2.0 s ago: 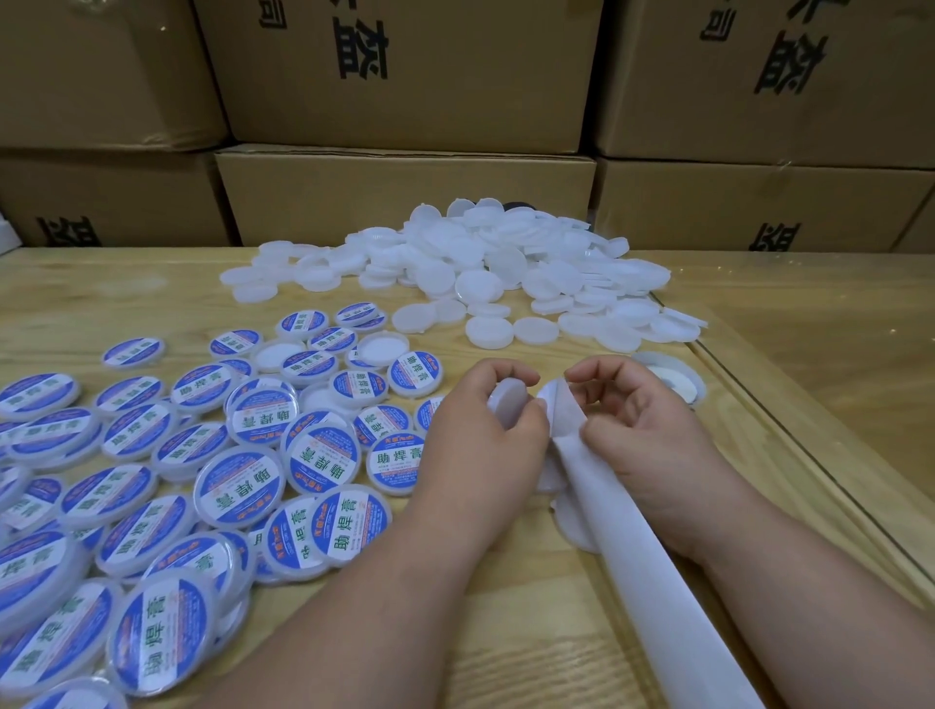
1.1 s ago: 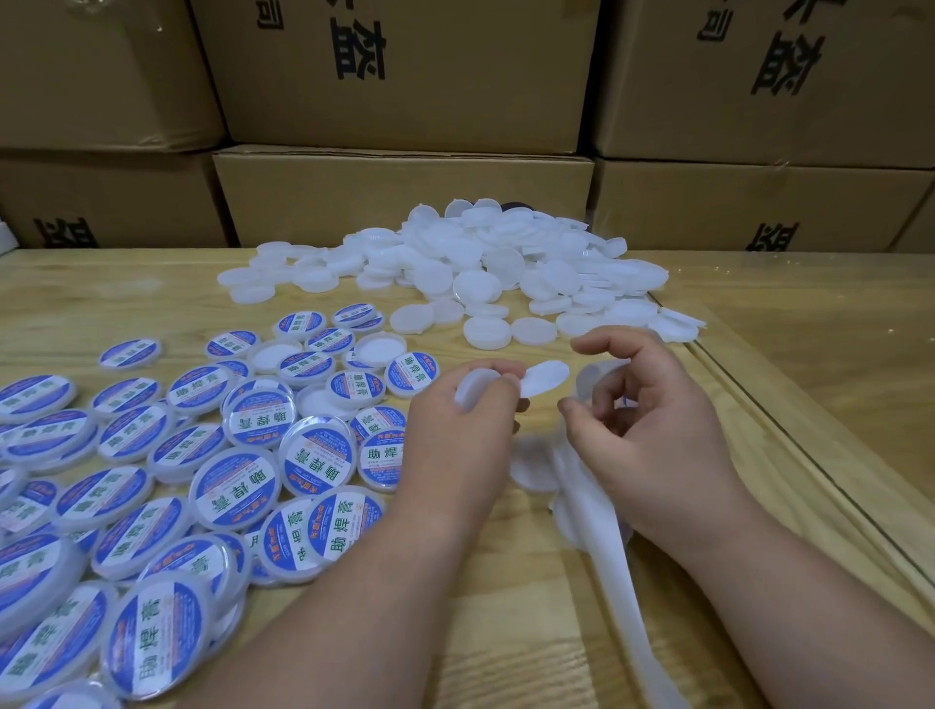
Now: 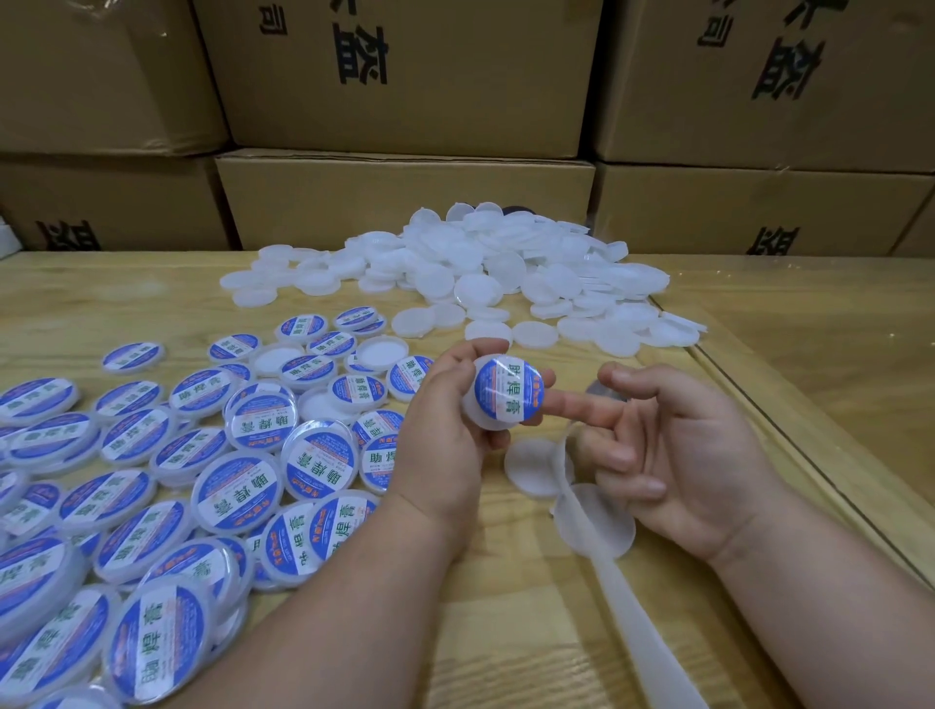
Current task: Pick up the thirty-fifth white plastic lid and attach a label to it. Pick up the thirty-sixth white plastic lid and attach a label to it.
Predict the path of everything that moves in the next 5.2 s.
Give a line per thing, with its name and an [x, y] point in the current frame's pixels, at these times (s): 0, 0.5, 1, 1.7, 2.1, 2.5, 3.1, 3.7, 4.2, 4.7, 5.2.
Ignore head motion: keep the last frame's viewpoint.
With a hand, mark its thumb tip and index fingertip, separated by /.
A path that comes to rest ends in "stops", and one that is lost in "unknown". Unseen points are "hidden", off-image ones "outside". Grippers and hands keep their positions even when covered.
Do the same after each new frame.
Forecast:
label roll with white backing strip: [581, 515] [577, 520] [574, 520] [576, 512] [582, 497] [584, 501] [584, 500] [605, 490] [593, 499] [634, 505] [637, 504]
white plastic lid: [495, 393] [507, 396] [515, 400] [491, 386] [482, 376] [438, 357] [359, 390] stops
round blue printed label: [508, 390] [514, 396] [519, 400] [493, 386] [484, 376] [438, 356] [359, 389] stops
white plastic lid: [533, 466] [533, 466] [533, 466] [533, 466] [533, 466] [533, 466] [533, 466] [553, 460] hidden hidden hidden
white plastic lid: [595, 522] [595, 522] [595, 522] [595, 522] [595, 522] [595, 522] [595, 522] [595, 522] [576, 479] [570, 465] [585, 454]
left hand: [472, 357]/[508, 352] [503, 343]/[525, 349] [503, 340]/[522, 355] [522, 374]/[504, 345] [474, 336]/[520, 365] [472, 349]/[501, 372] [465, 369]/[475, 339] [570, 455]/[566, 395] [548, 439]/[547, 412] [571, 473]/[583, 412] [571, 468]/[565, 403]
right hand: [609, 381]/[616, 396] [611, 375]/[609, 410] [603, 377]/[603, 414] [598, 380]/[598, 395] [598, 400]/[600, 402] [581, 398]/[571, 392] [587, 393]/[573, 404] [594, 388]/[622, 424] [599, 406]/[601, 377] [640, 410]/[614, 378] [640, 414]/[613, 381]

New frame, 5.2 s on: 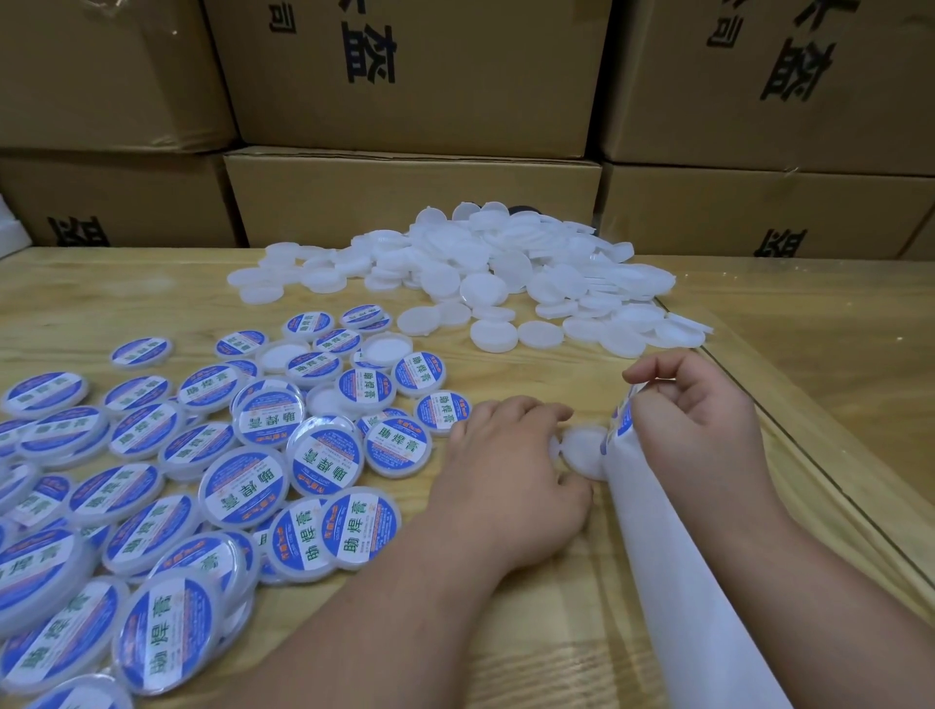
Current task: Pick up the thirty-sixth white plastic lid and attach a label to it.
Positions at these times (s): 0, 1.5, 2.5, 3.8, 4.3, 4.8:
label roll with white backing strip: [643, 504] [618, 504] [588, 490] [587, 505] stops
white plastic lid: hidden hidden hidden [475, 395] [510, 384] [529, 432]
round blue printed label: hidden hidden [519, 385] [584, 362] [589, 360] [548, 373]
left hand: [576, 468]/[571, 403] [529, 365]/[549, 368] [490, 382]/[522, 366] [514, 404]/[507, 336] [546, 370]/[542, 358] [508, 366]/[543, 355]
right hand: [647, 415]/[620, 381] [600, 408]/[591, 375] [596, 418]/[576, 412] [602, 382]/[600, 380] [618, 373]/[608, 375] [618, 373]/[563, 392]

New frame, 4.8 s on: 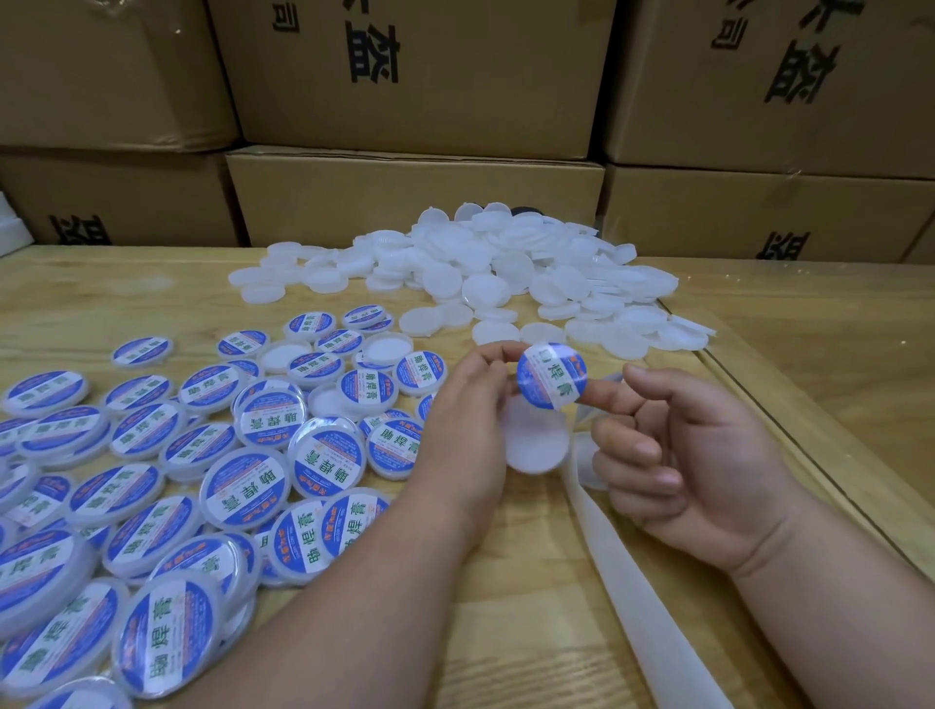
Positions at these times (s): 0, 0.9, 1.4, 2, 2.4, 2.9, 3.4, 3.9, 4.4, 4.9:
label roll with white backing strip: [587, 509] [595, 517] [597, 516] [598, 514] [593, 525] [599, 524] [594, 526] [595, 523] [596, 522] [594, 532]
white plastic lid: [533, 436] [553, 570] [562, 539] [527, 411] [521, 400] [529, 399] [542, 407] [544, 407] [532, 397] [516, 392]
round blue printed label: [552, 376] [558, 349] [588, 345] [599, 352] [566, 384] [580, 377] [546, 407] [547, 406] [533, 395] [516, 390]
left hand: [511, 369]/[547, 358] [550, 416]/[570, 399] [572, 610]/[569, 511] [518, 363]/[553, 366] [505, 358]/[533, 344] [501, 374]/[543, 358] [516, 390]/[551, 368] [533, 388]/[555, 369] [536, 407]/[546, 351] [524, 398]/[520, 347]
right hand: [623, 377]/[567, 395] [572, 427]/[575, 365] [606, 401]/[609, 359] [617, 372]/[619, 368] [586, 386]/[587, 404] [604, 377]/[608, 402] [573, 402]/[590, 438] [572, 402]/[585, 433] [574, 404]/[551, 409] [558, 433]/[547, 346]

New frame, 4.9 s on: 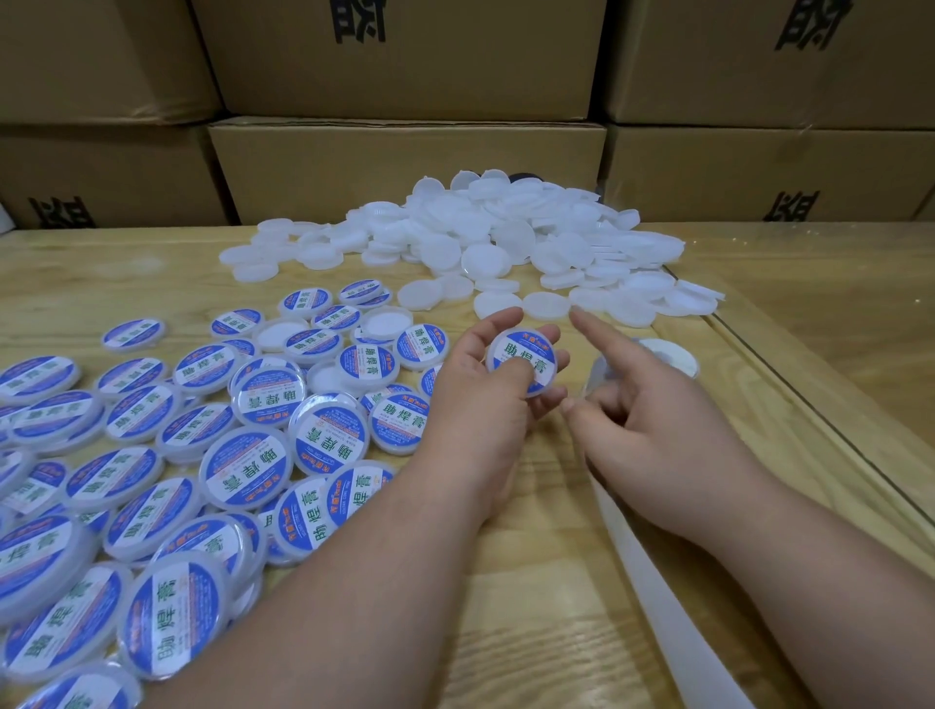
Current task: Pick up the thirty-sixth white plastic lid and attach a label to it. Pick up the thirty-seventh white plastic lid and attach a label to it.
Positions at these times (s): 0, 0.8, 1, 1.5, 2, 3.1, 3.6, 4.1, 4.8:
label roll with white backing strip: [608, 500] [609, 484] [604, 485] [652, 457] [667, 465] [624, 477] [626, 475] [618, 474] [612, 458]
white plastic lid: [522, 361] [485, 345] [462, 338] [400, 358] stops
round blue printed label: [522, 360] [486, 344] [463, 337] hidden hidden hidden hidden hidden hidden
white plastic lid: [619, 441] [619, 441] [619, 441] [619, 441] [600, 426] [547, 378] [545, 377] [539, 374] [482, 352]
left hand: [531, 367]/[525, 314] [518, 355]/[479, 299] [475, 341]/[429, 293] [501, 353]/[491, 301] [616, 439]/[621, 355] [594, 379]/[595, 366] [594, 379]/[589, 367] [566, 381]/[575, 367] [516, 365]/[531, 344]
right hand: [567, 401]/[555, 309] [594, 379]/[576, 354] [569, 375]/[562, 355] [638, 351]/[649, 400] [649, 354]/[682, 396] [586, 406]/[596, 389] [590, 401]/[581, 407] [608, 400]/[597, 380] [630, 399]/[614, 392]

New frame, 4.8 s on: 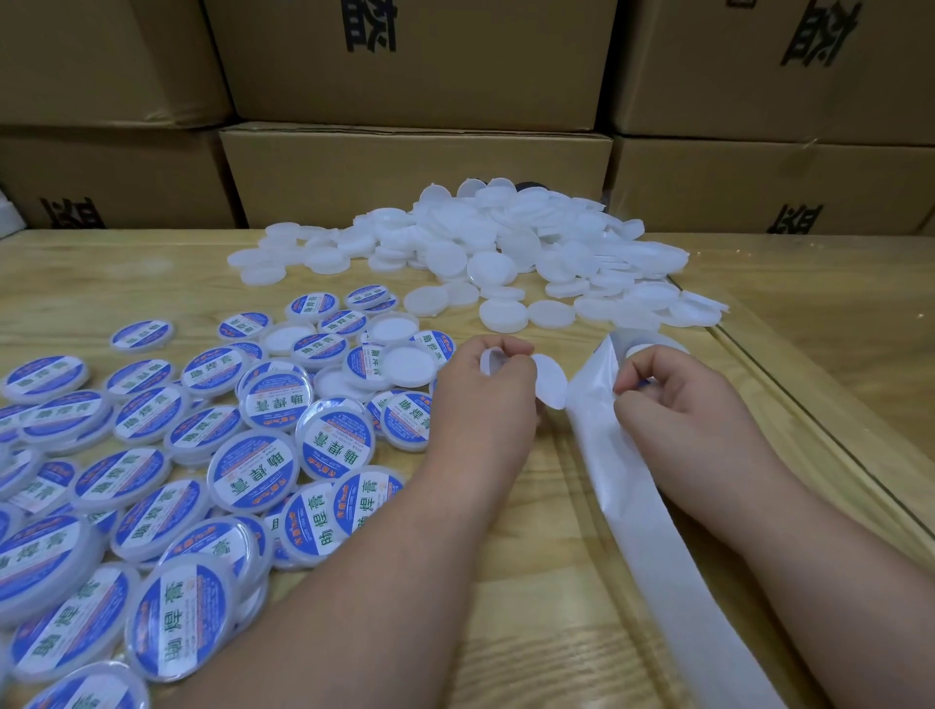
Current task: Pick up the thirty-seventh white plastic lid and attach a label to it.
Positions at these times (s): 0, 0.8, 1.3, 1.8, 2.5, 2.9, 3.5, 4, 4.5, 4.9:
label roll with white backing strip: [617, 468] [625, 474] [624, 473] [623, 467] [599, 469] [599, 470] [597, 470] [614, 467] stops
white plastic lid: [492, 361] [505, 359] [519, 381] [535, 373] [541, 376] [547, 380] [537, 369] [504, 353] [444, 336] [382, 380]
round blue printed label: [548, 380] [578, 362] [591, 337] [586, 343] [547, 388] [551, 387] [540, 370] [504, 352] [444, 335] [382, 378]
left hand: [522, 373]/[537, 352] [539, 374]/[569, 364] [516, 360]/[550, 324] [516, 326]/[548, 318] [530, 369]/[569, 342] [538, 379]/[575, 346] [556, 388]/[566, 336] [546, 346]/[523, 324] [456, 328]/[405, 289] [515, 362]/[507, 295]
right hand: [635, 409]/[619, 401] [601, 372]/[604, 356] [613, 360]/[620, 363] [610, 358]/[614, 364] [579, 389]/[575, 411] [581, 385]/[573, 409] [587, 382]/[563, 389] [602, 367]/[592, 373] [616, 348]/[629, 394] [603, 358]/[597, 387]

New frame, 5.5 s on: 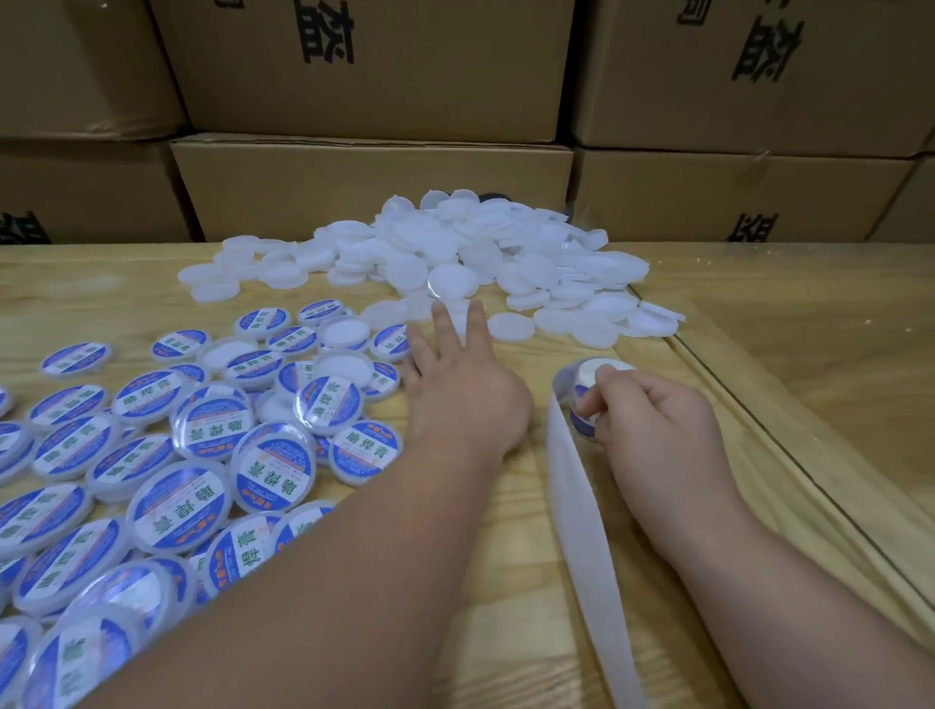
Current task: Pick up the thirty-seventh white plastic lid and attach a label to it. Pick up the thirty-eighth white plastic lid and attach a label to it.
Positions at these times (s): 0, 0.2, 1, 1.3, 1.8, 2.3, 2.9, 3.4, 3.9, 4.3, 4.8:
label roll with white backing strip: [571, 475] [574, 478] [583, 485] [584, 514] [574, 515] [567, 509] [562, 494] [565, 500] [556, 484] [567, 491] [573, 493]
white plastic lid: [459, 322] hidden hidden hidden [496, 419] [503, 435] hidden hidden hidden hidden hidden
white plastic lid: hidden hidden hidden [501, 360] [473, 362] [473, 362] [473, 362] [473, 362] [473, 362] hidden hidden
round blue printed label: hidden hidden hidden hidden hidden hidden hidden hidden [489, 383] [506, 379] [510, 388]
left hand: [487, 379]/[464, 296] [493, 351]/[467, 300] [508, 341]/[495, 329] [502, 370]/[499, 340] [505, 415]/[472, 363] [516, 427]/[498, 378] [481, 422]/[521, 360] [540, 391]/[544, 372] [455, 373]/[480, 339] [467, 385]/[504, 368] [476, 383]/[514, 380]
right hand: [605, 376]/[579, 413] [624, 380]/[603, 423] [574, 438]/[601, 449] [583, 483]/[581, 477] [555, 445]/[570, 469] [543, 432]/[550, 448] [534, 411]/[539, 430] [536, 406]/[523, 408] [568, 425]/[544, 391] [550, 395]/[544, 392] [538, 391]/[543, 392]

